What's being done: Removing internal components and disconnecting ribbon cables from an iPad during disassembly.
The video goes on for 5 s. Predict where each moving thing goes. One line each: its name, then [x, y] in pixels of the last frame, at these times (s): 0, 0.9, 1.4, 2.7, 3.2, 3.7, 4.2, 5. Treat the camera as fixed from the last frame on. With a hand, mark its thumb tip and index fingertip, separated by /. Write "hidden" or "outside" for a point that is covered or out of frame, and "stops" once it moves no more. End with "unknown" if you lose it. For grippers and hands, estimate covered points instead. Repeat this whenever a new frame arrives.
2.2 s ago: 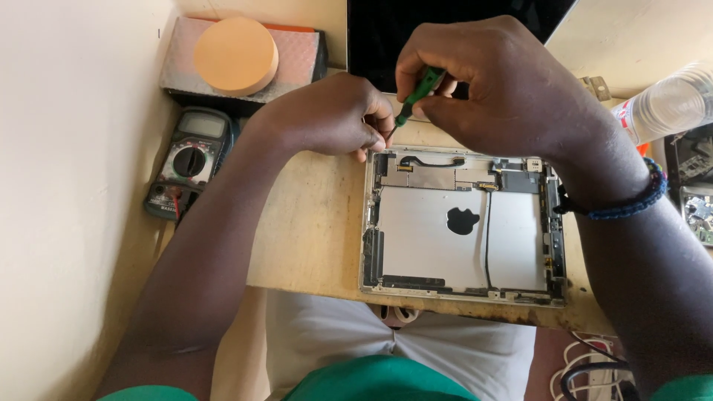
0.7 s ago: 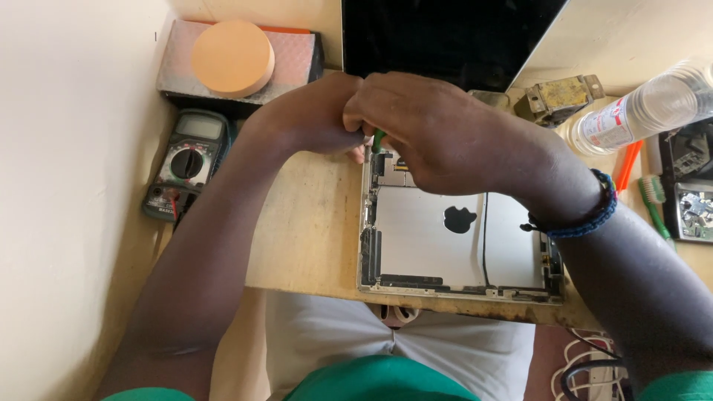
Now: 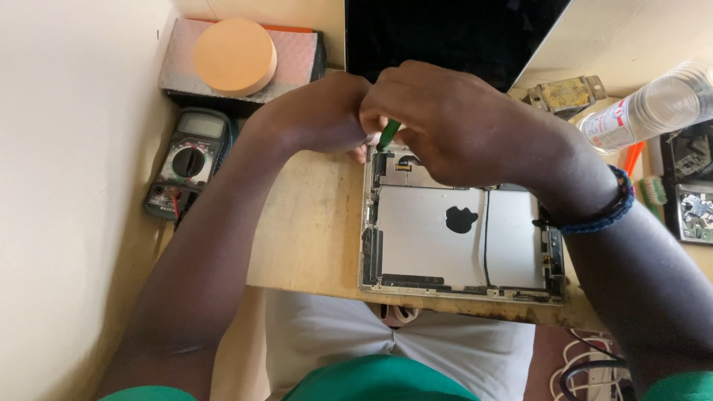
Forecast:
green-handled precision screwdriver: [388, 135] [387, 130] [400, 114] [507, 79] [550, 99] [574, 94] [572, 95] [575, 109]
left hand: [368, 129]/[374, 146] [367, 136]/[379, 145] [366, 132]/[382, 143] [419, 110]/[419, 113] [420, 112]/[414, 119] [406, 102]/[407, 110] [395, 112]/[413, 105] [414, 124]/[413, 128]
right hand: [409, 132]/[374, 131] [390, 138]/[377, 127] [397, 122]/[381, 108] [489, 81]/[502, 70] [531, 101]/[547, 88] [557, 91]/[575, 73] [558, 88]/[576, 76] [561, 106]/[562, 101]

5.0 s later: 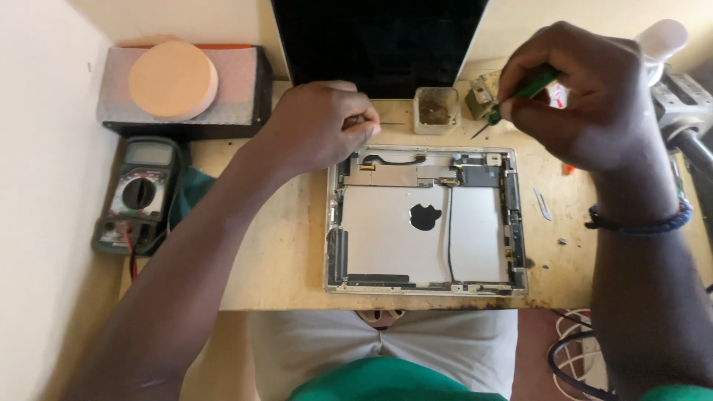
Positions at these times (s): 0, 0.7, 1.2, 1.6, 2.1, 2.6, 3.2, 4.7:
green-handled precision screwdriver: [519, 97] [506, 109] [483, 123] [463, 140] [446, 137] [448, 139] [436, 150] hidden
left hand: [372, 126]/[372, 130] [356, 141]/[369, 149] [374, 150]/[379, 149] [371, 155]/[379, 154] [385, 168]/[392, 156] [387, 163]/[391, 153] [388, 162]/[394, 152] [387, 158]/[388, 159]
right hand: [506, 95]/[506, 90] [490, 101]/[496, 102] [465, 125]/[474, 118] [446, 140]/[456, 135] [437, 133]/[436, 141] [439, 134]/[438, 148] [427, 149]/[422, 159] [412, 165]/[398, 150]

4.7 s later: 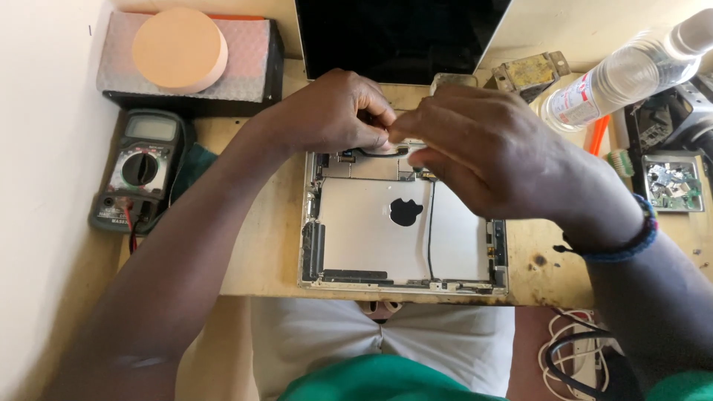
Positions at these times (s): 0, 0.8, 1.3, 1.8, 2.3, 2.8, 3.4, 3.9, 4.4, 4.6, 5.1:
green-handled precision screwdriver: hidden [432, 148] [439, 140] [448, 125] [461, 81] [451, 84] [459, 85] [491, 99] [480, 127] stops
left hand: [390, 146]/[391, 146] [392, 137]/[394, 143] [395, 135]/[395, 139] [383, 116]/[395, 127] [392, 117]/[402, 123] [409, 122]/[409, 118] [411, 121]/[413, 121] [407, 147]/[403, 143] [393, 152]/[395, 152] [390, 153]/[392, 152] [406, 163]/[423, 167]
right hand: [409, 154]/[396, 137] [442, 154]/[402, 129] [407, 146]/[403, 128] [428, 117]/[425, 110] [461, 52]/[470, 53] [447, 62]/[452, 64] [458, 62]/[464, 68] [480, 74]/[485, 84] [467, 112]/[468, 121] [459, 116]/[461, 125] [466, 106]/[468, 120]

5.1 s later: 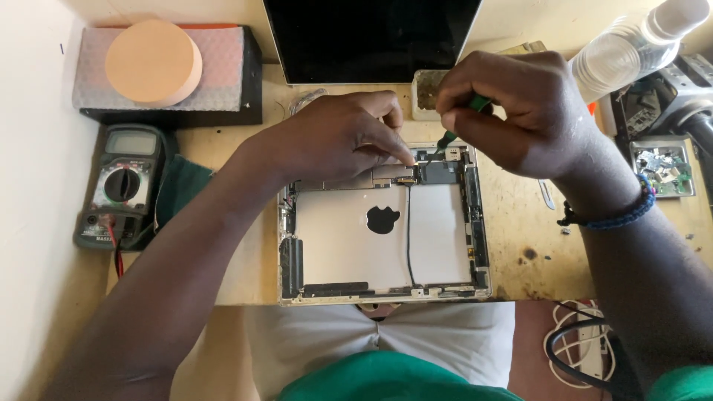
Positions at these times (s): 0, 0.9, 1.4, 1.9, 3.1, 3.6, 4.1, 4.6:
green-handled precision screwdriver: [460, 124] [448, 130] [446, 134] hidden [445, 128] [438, 143] [444, 130] [448, 129]
right hand: [446, 102]/[448, 116] [433, 115]/[438, 121] [437, 118]/[432, 129] [412, 122]/[408, 111] [408, 146]/[427, 105] [417, 125]/[429, 118] [440, 134]/[428, 121] [438, 126]/[439, 127]

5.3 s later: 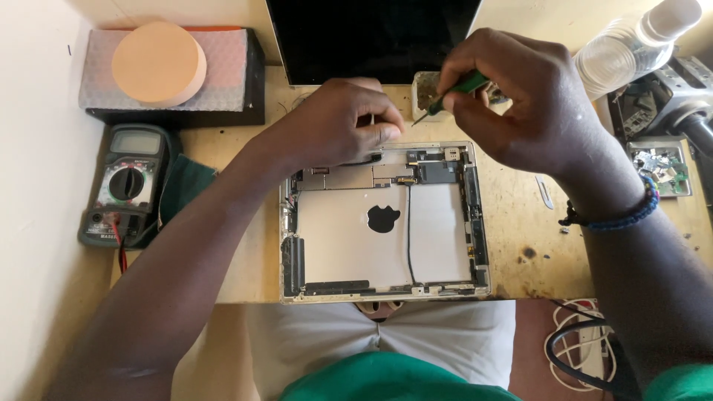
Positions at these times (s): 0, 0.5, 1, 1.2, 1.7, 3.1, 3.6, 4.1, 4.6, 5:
green-handled precision screwdriver: [453, 94] [449, 95] [463, 97] [463, 98] [457, 93] [465, 100] stops
left hand: [396, 131]/[402, 134] [406, 135]/[409, 125] [403, 128]/[416, 120] [398, 113]/[406, 111] [372, 118]/[396, 118] [358, 123]/[385, 121] [359, 127]/[384, 127] [362, 132]/[384, 130] [352, 99]/[375, 97] [351, 100]/[372, 97]
right hand: [453, 89]/[447, 91] [444, 93]/[441, 95] [467, 95]/[456, 100] [466, 93]/[457, 99] [458, 88]/[451, 94] [465, 88]/[464, 99] [466, 90]/[465, 99] [465, 92]/[461, 100] [468, 85]/[466, 98] [467, 89]/[466, 98]

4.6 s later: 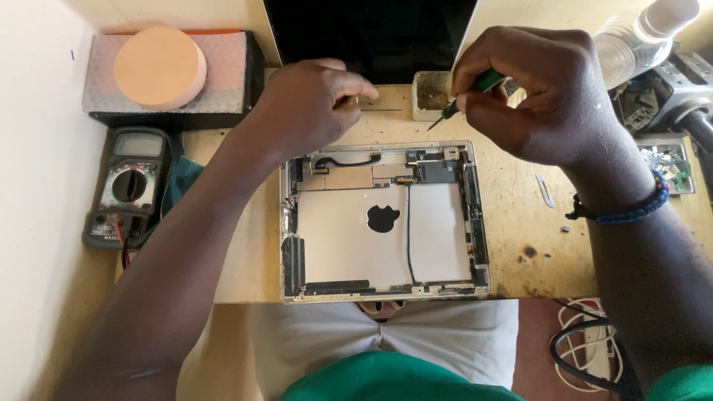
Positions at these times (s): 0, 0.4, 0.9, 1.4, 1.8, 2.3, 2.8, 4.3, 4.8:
green-handled precision screwdriver: [467, 97] [467, 97] [466, 96] [465, 98] [466, 97] [467, 97] [466, 96] [473, 122] [458, 136]
left hand: [352, 99]/[375, 97] [350, 101]/[372, 97] [370, 100]/[373, 100] [362, 102]/[364, 108] [318, 120]/[312, 124] [358, 99]/[354, 110] [343, 116]/[348, 118] [381, 144]/[379, 148] [378, 149]/[376, 152]
right hand: [466, 84]/[464, 97] [465, 88]/[464, 97] [466, 88]/[462, 99] [466, 88]/[462, 96] [467, 87]/[463, 96] [465, 88]/[462, 97] [466, 87]/[462, 98] [464, 112]/[467, 127] [454, 127]/[444, 142]

